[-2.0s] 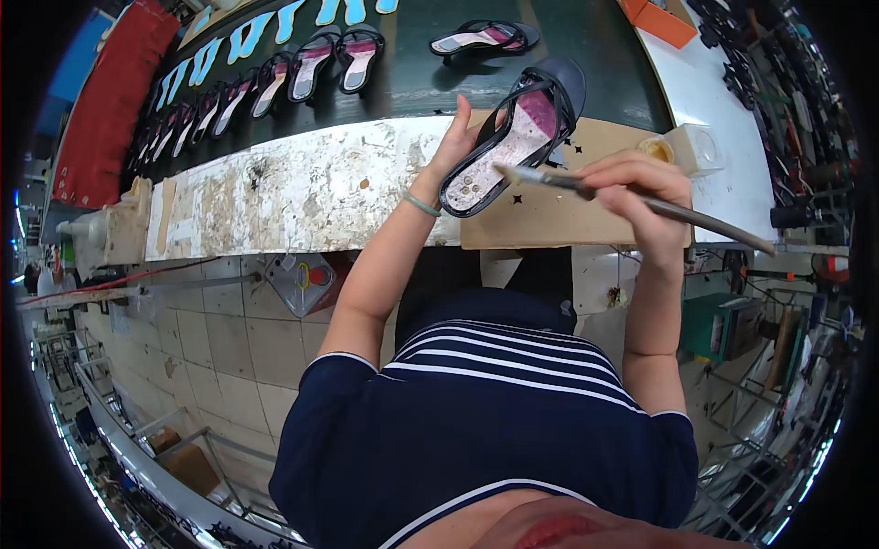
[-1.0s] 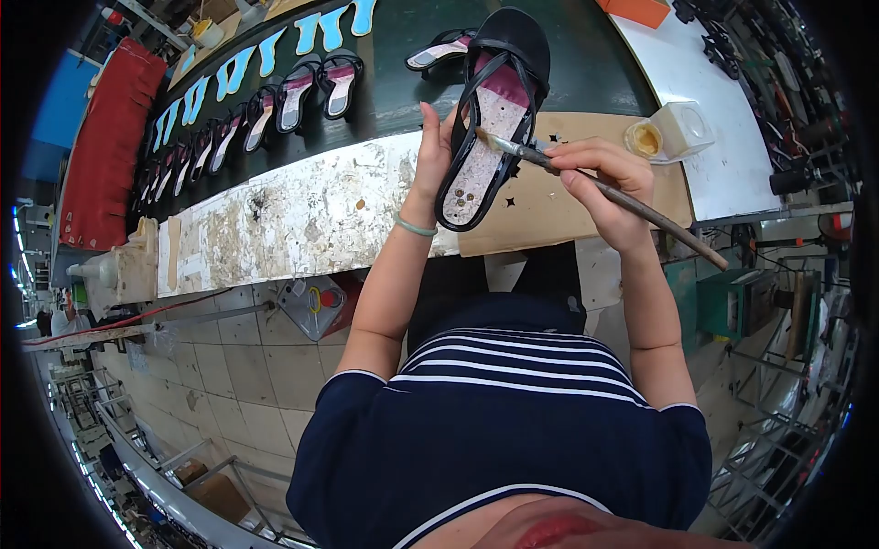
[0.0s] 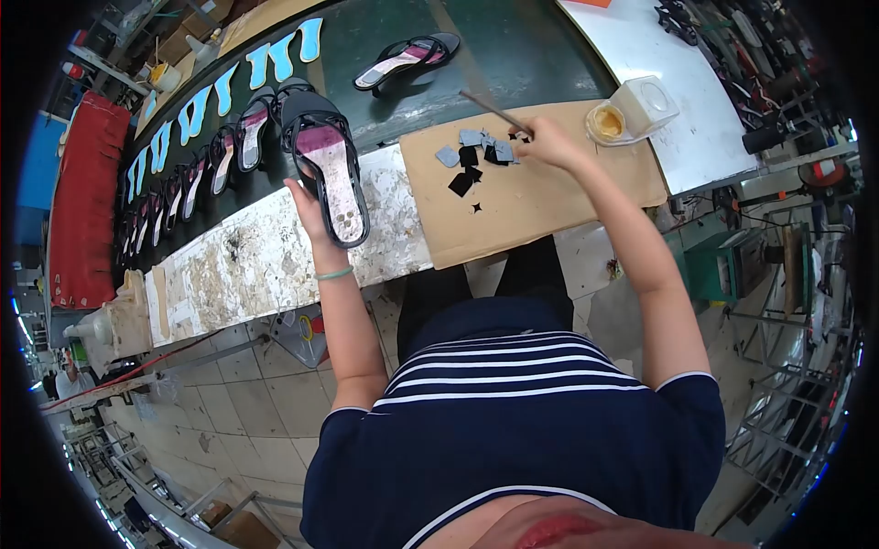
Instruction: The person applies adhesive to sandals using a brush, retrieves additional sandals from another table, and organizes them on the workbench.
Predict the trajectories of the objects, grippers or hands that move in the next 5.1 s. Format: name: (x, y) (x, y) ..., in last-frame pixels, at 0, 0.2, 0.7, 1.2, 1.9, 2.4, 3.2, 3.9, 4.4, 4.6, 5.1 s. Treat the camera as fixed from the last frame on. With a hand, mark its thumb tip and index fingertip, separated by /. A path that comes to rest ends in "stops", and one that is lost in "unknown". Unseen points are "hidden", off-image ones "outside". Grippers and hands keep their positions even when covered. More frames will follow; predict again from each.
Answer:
long-handled glue brush: (519, 125) (512, 124) (463, 115) (433, 143) (532, 115) (656, 158) (707, 179) (598, 27) (673, 34) (702, 54) (693, 64)
black strappy sandal: (325, 165) (322, 173) (339, 177) (365, 140) (366, 135) (433, 84) stops
small black square pad: hidden hidden (468, 138) (402, 196) (387, 190) (394, 92) stops
left hand: (284, 181)/(314, 151) (279, 187)/(310, 155) (298, 185)/(328, 157) (315, 153)/(352, 120) (324, 127)/(369, 106) (421, 41)/(431, 73) unknown
right hand: (516, 146)/(521, 140) (518, 149)/(523, 142) (474, 140)/(479, 129) (411, 199)/(426, 193) (474, 145)/(496, 148) (610, 151)/(622, 161) (697, 149)/(674, 156) (622, 4)/(578, 10) (687, 11)/(659, 16) (706, 29)/(686, 38) (685, 51)/(675, 55)

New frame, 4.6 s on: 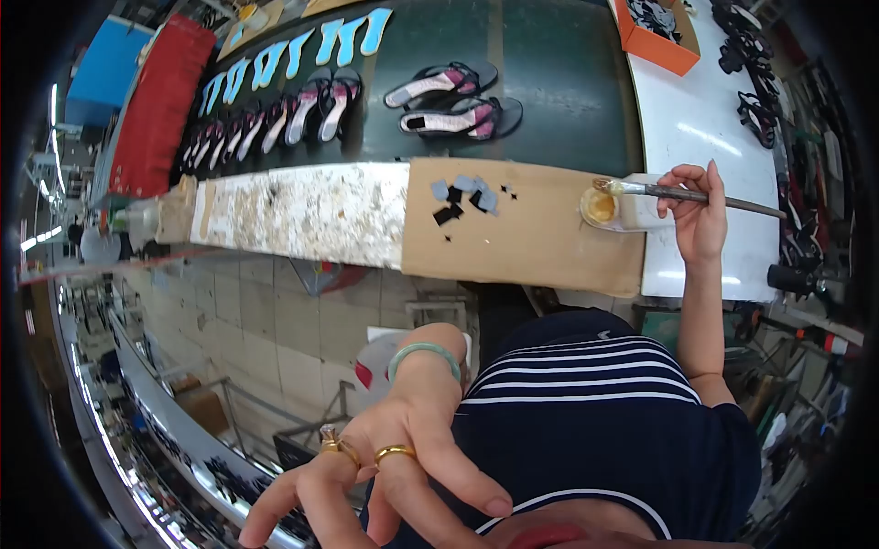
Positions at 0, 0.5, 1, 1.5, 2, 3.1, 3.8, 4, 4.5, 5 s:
long-handled glue brush: (689, 196) (676, 202) (634, 152) (473, 309) (349, 504) (256, 500) (275, 503) (268, 498) (268, 503) (298, 496)
black strappy sandal: hidden hidden hidden hidden (304, 517) (304, 517) (303, 517) (304, 516) (307, 519) (322, 516)
black strappy sandal: hidden hidden hidden hidden (291, 509) (291, 509) (291, 509) (287, 507) (283, 508) (309, 502)
black strappy sandal: hidden hidden hidden hidden (269, 494) (269, 494) (275, 499) (275, 496) (269, 499) (290, 480)
black strappy sandal: hidden hidden hidden hidden (258, 486) (258, 486) (263, 489) (262, 488) (262, 493) (293, 475)
left hand: (383, 520)/outside (452, 361)/(367, 288) (369, 202)/(385, 197) unknown
right hand: (715, 168)/(678, 173) (673, 185)/(658, 185) (645, 143)/(628, 137) (450, 312)/(438, 327) (334, 502)/(348, 504) (258, 499)/(255, 496) (280, 507)/(274, 502) (273, 506)/(272, 502) (272, 508)/(267, 502) (297, 499)/(296, 494)

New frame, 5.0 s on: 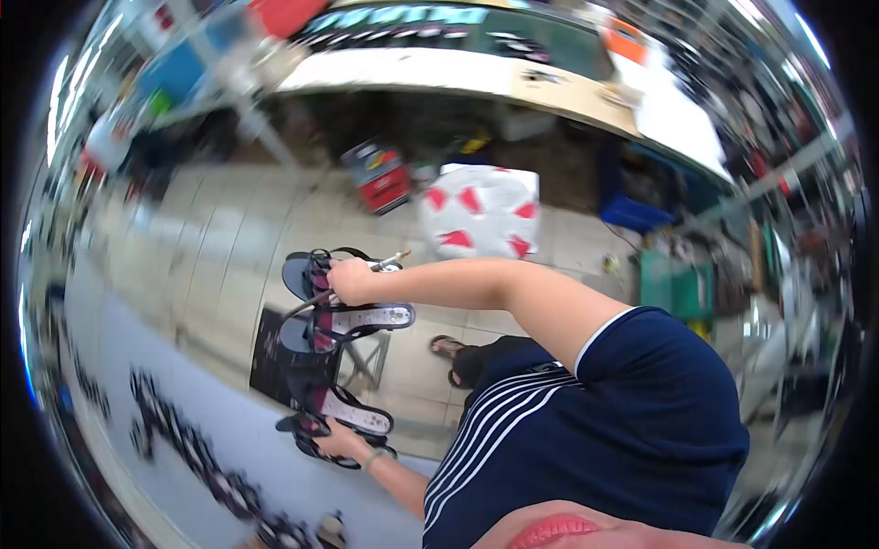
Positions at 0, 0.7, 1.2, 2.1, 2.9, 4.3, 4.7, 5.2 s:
long-handled glue brush: (346, 284) (701, 133) (710, 112) (663, 64) (674, 73) (697, 100) stops
black strappy sandal: (336, 450) (614, 111) (650, 50) (639, 72) (638, 54) (638, 65) stops
black strappy sandal: (336, 432) (617, 119) (668, 54) (658, 72) stops
black strappy sandal: (336, 401) (641, 134) (677, 72) (666, 86) (666, 86) (673, 77) stops
black strappy sandal: (346, 324) (679, 147) (692, 116) (677, 100) (677, 100) (681, 96) stops
black strappy sandal: (330, 279) (694, 152) (704, 134) (687, 123) stops
black strappy sandal: (343, 264) (631, 168) (709, 148) (697, 139) stops
left hand: (328, 419)/(317, 424) (636, 124)/(625, 114) (675, 63)/(668, 55) (638, 67)/(633, 67) (635, 51)/(638, 52) (671, 76)/(672, 77) stops
right hand: (342, 290)/(341, 284) (699, 144)/(703, 143) (705, 118)/(708, 123) (663, 69)/(668, 73) (666, 69)/(664, 70) (691, 101)/(693, 102) stops

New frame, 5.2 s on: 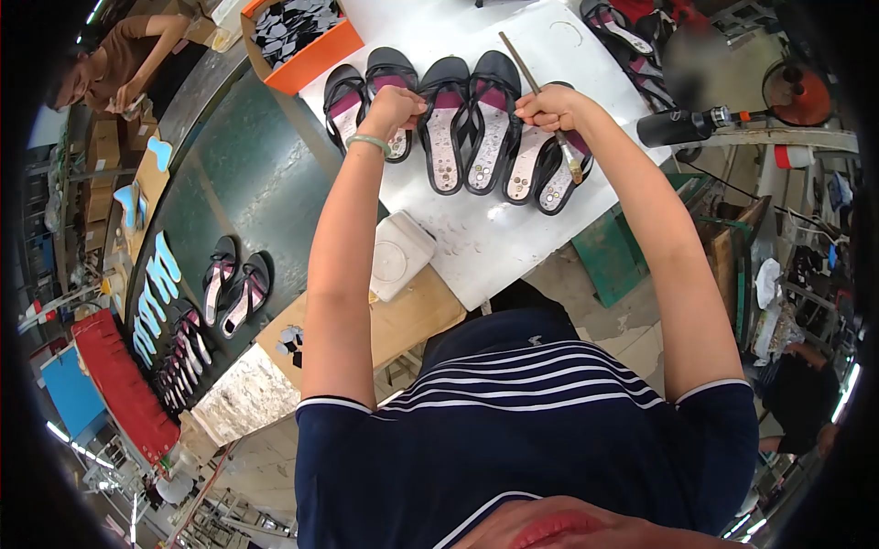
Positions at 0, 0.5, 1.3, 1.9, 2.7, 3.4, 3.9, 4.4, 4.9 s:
long-handled glue brush: (543, 104) (543, 105) (629, 142) (622, 176) (635, 191) (642, 209) (637, 208) (598, 51) outside
black strappy sandal: (529, 154) (529, 154) (529, 154) (535, 141) (549, 147) (552, 151) (545, 162) (532, 181) (532, 181)
black strappy sandal: (566, 167) (566, 167) (566, 167) (570, 165) (579, 184) (584, 196) (579, 198) (569, 202) (569, 202)
left hand: (425, 107)/(425, 106) (420, 105)/(421, 104) (510, 107)/(513, 103) (532, 112)/(530, 110) (549, 123)/(554, 125) (559, 121)/(562, 124) (551, 134)/(554, 137) outside outside
right hand: (520, 114)/(519, 107) (521, 114)/(520, 107) (605, 148)/(609, 148) (602, 178)/(599, 170) (610, 200)/(609, 193) (616, 213)/(615, 208) (609, 215)/(609, 209) (578, 28)/(566, 31) outside

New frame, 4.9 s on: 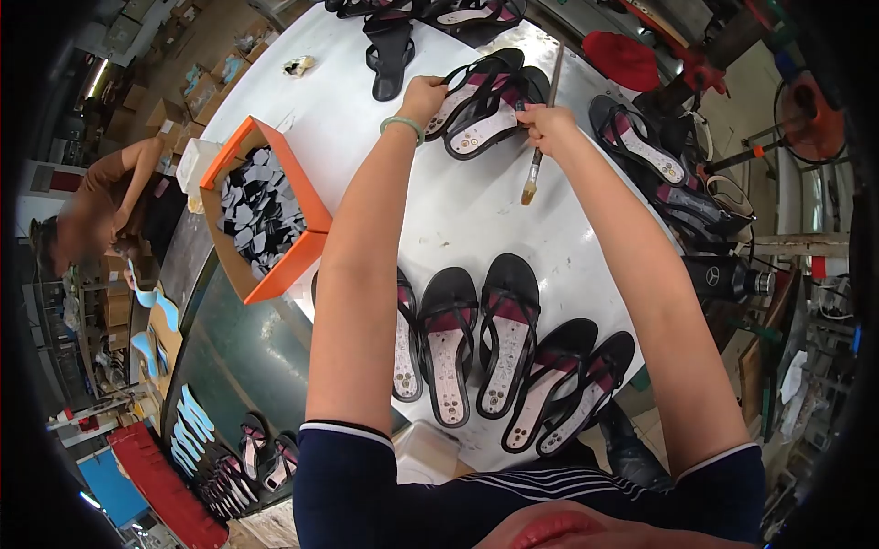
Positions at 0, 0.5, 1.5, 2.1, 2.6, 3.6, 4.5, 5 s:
long-handled glue brush: (544, 124) (559, 158) (324, 413) outside hidden outside outside outside
black strappy sandal: (467, 92) (423, 160) (262, 453) (395, 514) stops
black strappy sandal: (496, 114) (486, 157) (309, 409) (410, 541) stops
left hand: (450, 90)/(451, 86) (390, 157)/(398, 142) (267, 404)/(267, 391) (269, 394)/(264, 372) outside/(593, 548) outside outside outside
right hand: (518, 114)/(526, 111) (525, 160)/(522, 148) (311, 417)/(310, 416) outside unknown

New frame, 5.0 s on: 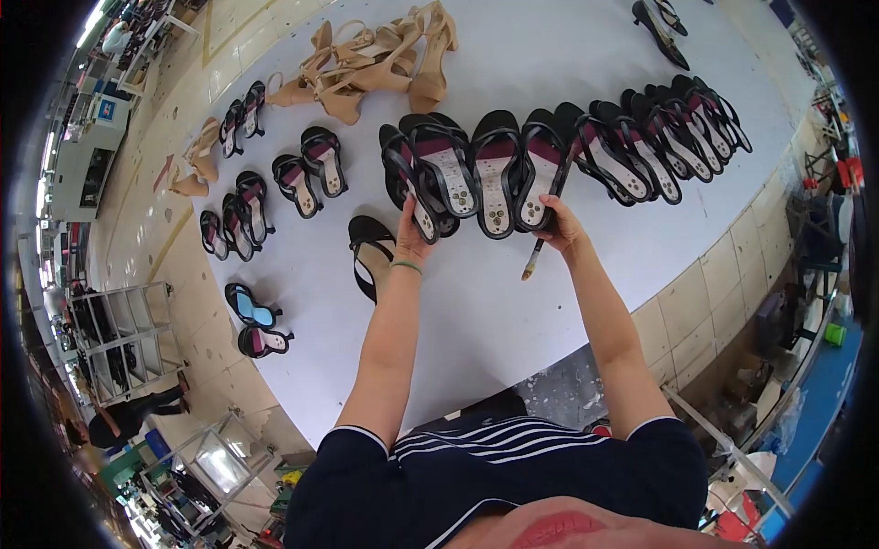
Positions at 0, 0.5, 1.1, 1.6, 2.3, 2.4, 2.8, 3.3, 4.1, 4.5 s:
long-handled glue brush: (548, 220) (522, 300) (458, 526) outside outside outside outside outside stops
stack of black strappy sandals: (475, 174) (413, 254) outside outside outside outside outside outside stops
left hand: (404, 192)/(429, 181) (367, 261)/(388, 241) outside/(361, 547) outside outside outside outside outside stops
right hand: (543, 196)/(539, 200) (531, 250)/(513, 248) (424, 536)/(404, 499) outside outside outside outside outside stops

